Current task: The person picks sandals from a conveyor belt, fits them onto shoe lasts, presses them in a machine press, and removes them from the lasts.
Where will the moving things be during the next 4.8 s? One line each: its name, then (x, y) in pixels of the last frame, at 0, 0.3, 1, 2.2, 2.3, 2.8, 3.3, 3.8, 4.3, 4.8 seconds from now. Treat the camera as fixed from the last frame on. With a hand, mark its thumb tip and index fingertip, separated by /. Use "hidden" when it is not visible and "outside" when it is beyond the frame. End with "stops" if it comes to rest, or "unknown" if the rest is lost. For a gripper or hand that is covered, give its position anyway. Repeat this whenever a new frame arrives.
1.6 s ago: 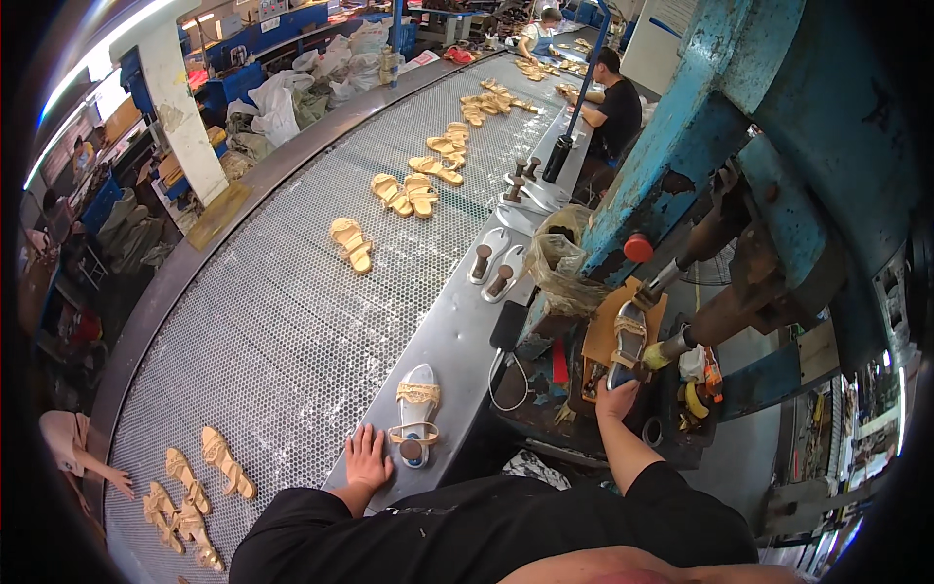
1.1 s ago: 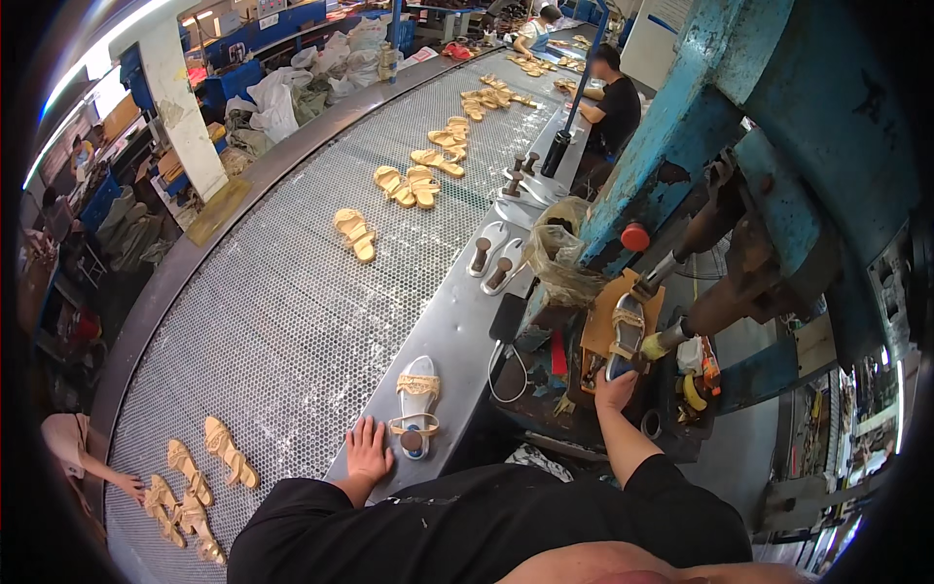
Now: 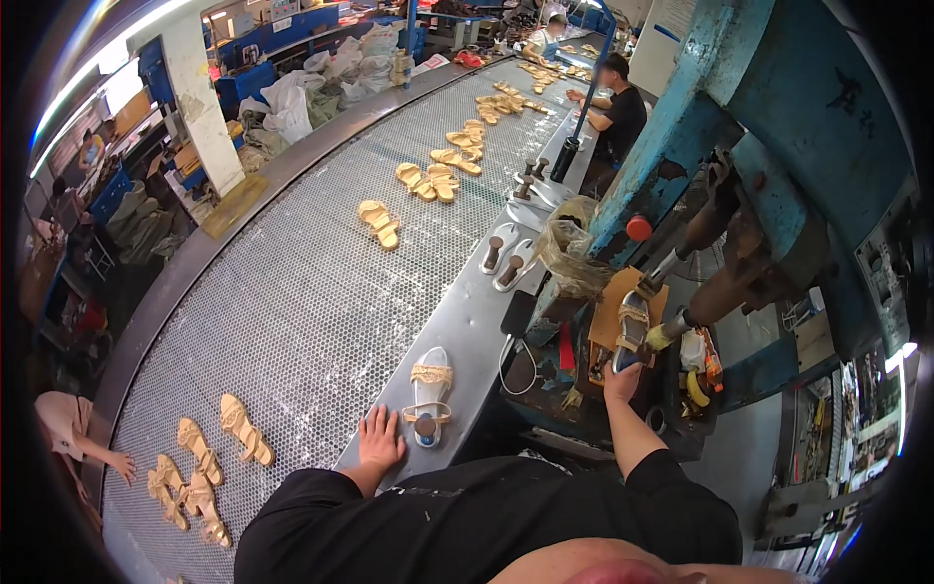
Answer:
silver shoe last with blue heel: (630, 333) (636, 329) (646, 326) (475, 371) (466, 370) (574, 383) (627, 326) (650, 321) stops
tan strappy sandal: (633, 321) (637, 314) (644, 316) (457, 332) (409, 281) (334, 245) stops
tan strappy sandal: (198, 450) (198, 450) (198, 450) (432, 409) (391, 365) (583, 377) (630, 315) (646, 311) stops
tan strappy sandal: (174, 480) (174, 480) (174, 480) (174, 480) (174, 480) (174, 480) (174, 480) (174, 480) (186, 471) (180, 453)
right hand: (610, 362)/(641, 359) (629, 354)/(654, 353) (622, 356)/(662, 354) (479, 423)/(498, 394) (485, 437)/(499, 406) (570, 435)/(594, 408) (605, 368)/(633, 363) (515, 443)/(512, 425) (433, 439)/(453, 412) (515, 415)/(530, 387)

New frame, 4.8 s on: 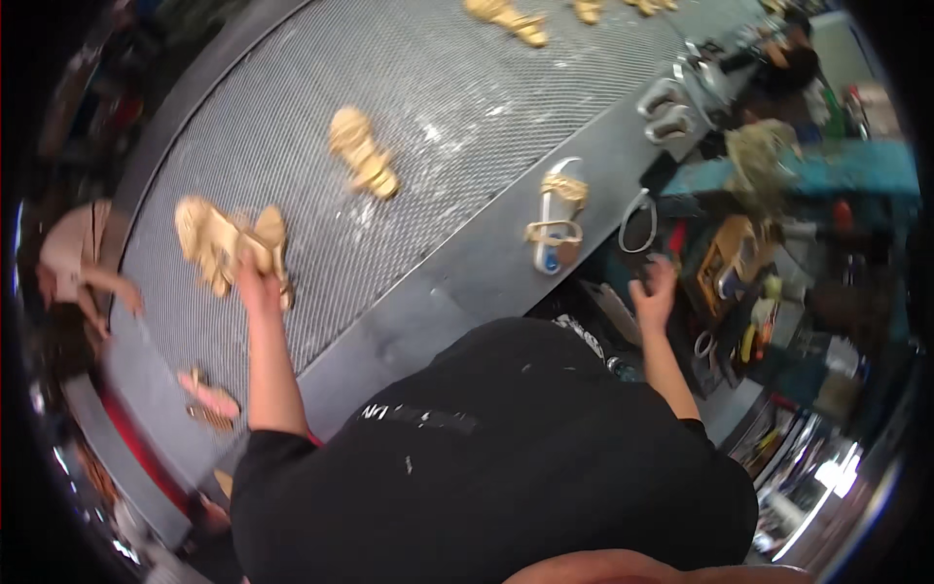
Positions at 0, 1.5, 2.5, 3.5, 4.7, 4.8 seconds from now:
silver shoe last with blue heel: (737, 267) (725, 266) hidden (640, 277) (748, 288) (748, 288)
tan strappy sandal: (219, 234) (735, 260) hidden (574, 127) (569, 24) (569, 24)
tan strappy sandal: (209, 266) (209, 266) hidden (560, 178) (755, 277) (755, 277)
left hand: (249, 254)/(251, 241) (623, 329)/(637, 304) (230, 246)/(223, 254) (589, 221)/(600, 211) (311, 307)/(273, 309) (301, 287)/(264, 294)
right hand: (634, 285)/(656, 266) (696, 286)/(714, 297) (728, 232)/(748, 233) (628, 337)/(656, 297) (622, 316)/(650, 302) (554, 316)/(581, 290)

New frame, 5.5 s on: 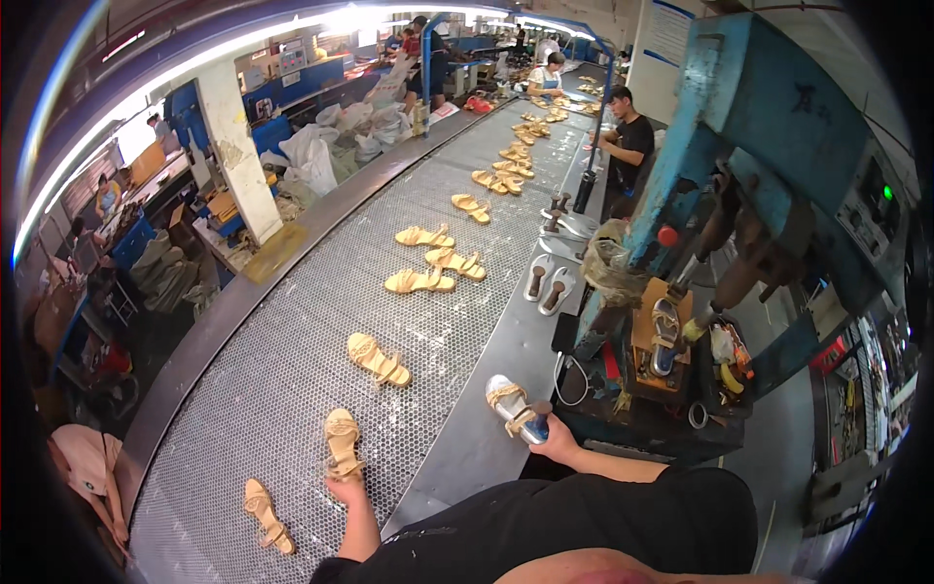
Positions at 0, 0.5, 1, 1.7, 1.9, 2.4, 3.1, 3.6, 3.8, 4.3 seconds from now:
silver shoe last with blue heel: (665, 334) (665, 334) (665, 334) (576, 406) (489, 429) (487, 442) stops
silver shoe last with blue heel: (517, 409) (544, 388) (678, 424) (664, 340) (669, 332) (673, 329) (637, 390) (553, 414) (592, 416) (658, 341)
tan strappy sandal: (509, 400) (474, 320) (441, 285) stops
tan strappy sandal: (665, 323) (665, 323) (665, 323) (578, 398) (489, 421) (488, 432) stops
tan strappy sandal: (343, 445) (463, 366) (670, 416) (665, 329) (668, 319) (671, 316) (635, 379) (414, 291) stops
tan strappy sandal: (378, 359) (378, 359) (378, 359) (378, 359) (378, 359) (388, 346) (423, 354) (440, 361) (552, 368) (662, 329)
left hand: (355, 469)/(337, 466) (481, 375)/(493, 368) (641, 423)/(638, 413) (561, 442)/(563, 424) (489, 482)/(477, 461) (428, 386)/(437, 364) (436, 413)/(401, 376) (484, 379)/(488, 368) (576, 404)/(576, 387) (582, 461)/(597, 435)
right hand: (528, 445)/(539, 418) (560, 434)/(566, 403) (654, 459)/(677, 441) (644, 382)/(663, 369) (659, 363)/(680, 352) (665, 360)/(685, 352) (627, 418)/(650, 400) (581, 459)/(585, 428) (601, 462)/(613, 432) (642, 381)/(661, 368)

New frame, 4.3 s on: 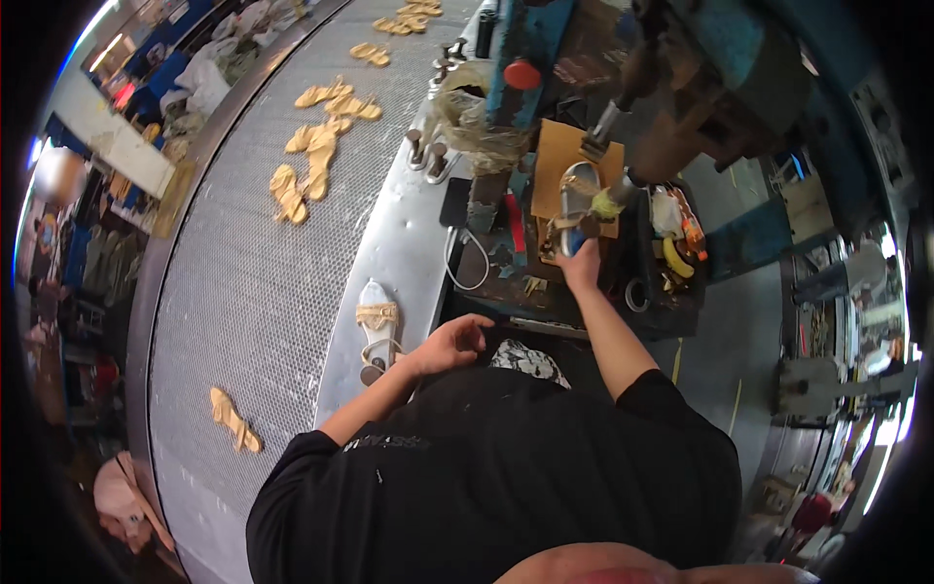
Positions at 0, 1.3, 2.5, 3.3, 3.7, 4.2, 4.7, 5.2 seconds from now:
silver shoe last with blue heel: (378, 331) (378, 331) (378, 331) (370, 349) (364, 366) stops
silver shoe last with blue heel: (578, 207) (571, 243) (582, 234) (592, 221) (592, 221) (592, 221) (582, 212) (433, 312)
tan strappy sandal: (376, 320) (376, 320) (376, 320) (368, 338) (364, 355) stops
tan strappy sandal: (579, 194) (560, 233) (248, 247) stops
tan strappy sandal: (233, 419) (255, 362) (585, 221) (591, 203) (591, 203) (591, 203) (588, 196) (412, 260)
tan strappy sandal: hidden (224, 534) (224, 534) (224, 534) (224, 534) (235, 525) (223, 420) (389, 330)
left hand: (475, 356)/(491, 325) (275, 372)/(273, 367) (425, 334)/(414, 306) (360, 350)/(356, 339) (279, 492)/(271, 486) (247, 523)/(244, 522) (239, 451)/(229, 444) (387, 342)/(401, 326)
right hand: (560, 253)/(584, 239) (558, 279)/(589, 260) (557, 277)/(586, 254) (442, 364)/(423, 340) (454, 368)/(451, 355) (571, 379)/(570, 372) (568, 253)/(610, 231) (435, 351)/(456, 310)

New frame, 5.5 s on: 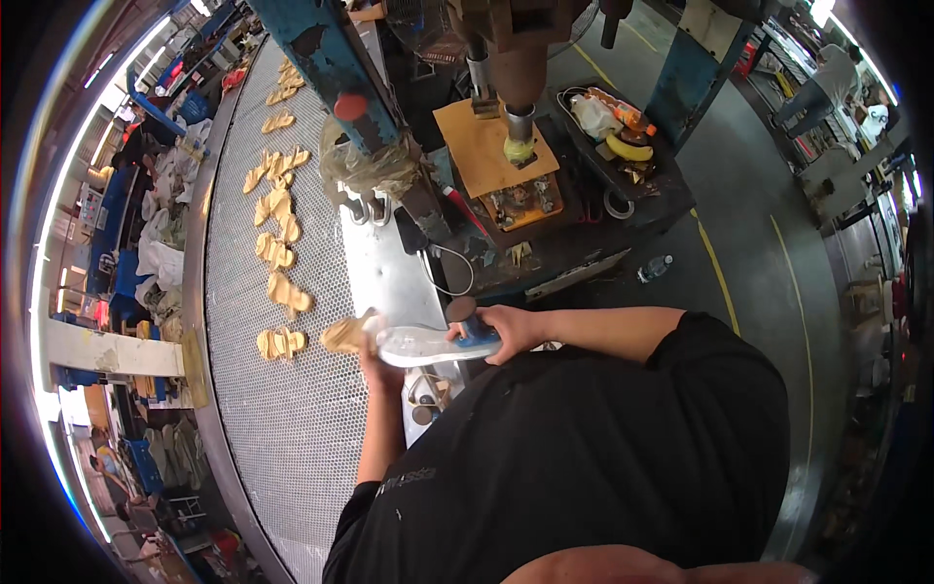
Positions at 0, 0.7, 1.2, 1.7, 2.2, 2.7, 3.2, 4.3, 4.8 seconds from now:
silver shoe last with blue heel: (425, 401) (425, 401) (404, 372) (400, 393) (394, 433) (385, 467) (385, 467) (374, 406) (408, 369)
silver shoe last with blue heel: (435, 343) (495, 180) (494, 159) (502, 148) (499, 172) (414, 380) (430, 388) (380, 463) (425, 431)
tan strappy sandal: (425, 394) (425, 394) (401, 365) (403, 369) (396, 386) (393, 406) (393, 406) (323, 408) (289, 410)
tan strappy sandal: (353, 336) (489, 164) (490, 144) (491, 139) (489, 153) (343, 340) (302, 375) stops
left hand: (364, 338)/(384, 323) (447, 365)/(431, 353) (427, 399)/(411, 391) (435, 382)/(421, 376) (437, 372)/(400, 363) (409, 348)/(395, 333) (466, 453)/(458, 446) (366, 431)/(375, 409) (453, 474)/(451, 465)
right hand: (489, 363)/(466, 339) (508, 230)/(514, 192) (499, 203)/(519, 177) (503, 169)/(524, 141) (496, 190)/(512, 158) (483, 352)/(451, 332) (484, 374)/(454, 353) (456, 449)/(422, 428) (482, 413)/(450, 401)

